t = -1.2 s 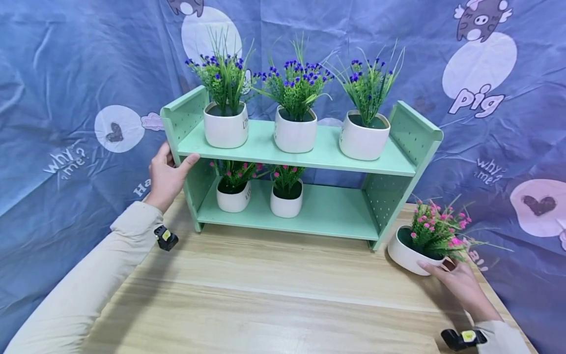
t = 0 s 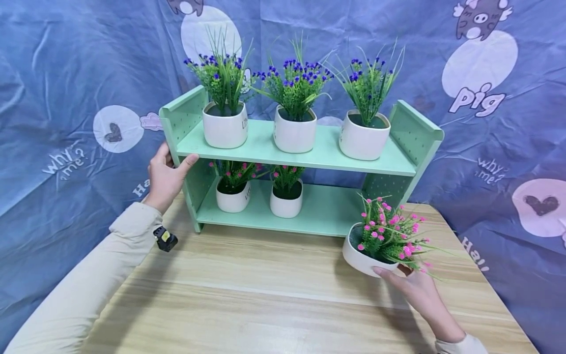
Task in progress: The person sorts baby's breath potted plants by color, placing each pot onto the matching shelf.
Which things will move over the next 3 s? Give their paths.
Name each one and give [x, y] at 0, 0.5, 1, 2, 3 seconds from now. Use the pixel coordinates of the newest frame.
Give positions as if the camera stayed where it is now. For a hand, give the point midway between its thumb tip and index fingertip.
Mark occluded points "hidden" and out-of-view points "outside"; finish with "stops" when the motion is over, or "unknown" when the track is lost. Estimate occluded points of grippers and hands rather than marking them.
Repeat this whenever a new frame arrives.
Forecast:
white pot with pink flowers: [374, 247] [353, 227] [348, 214] [351, 212] [345, 206]
right hand: [390, 256] [367, 236] [365, 221] [368, 226] [359, 217]

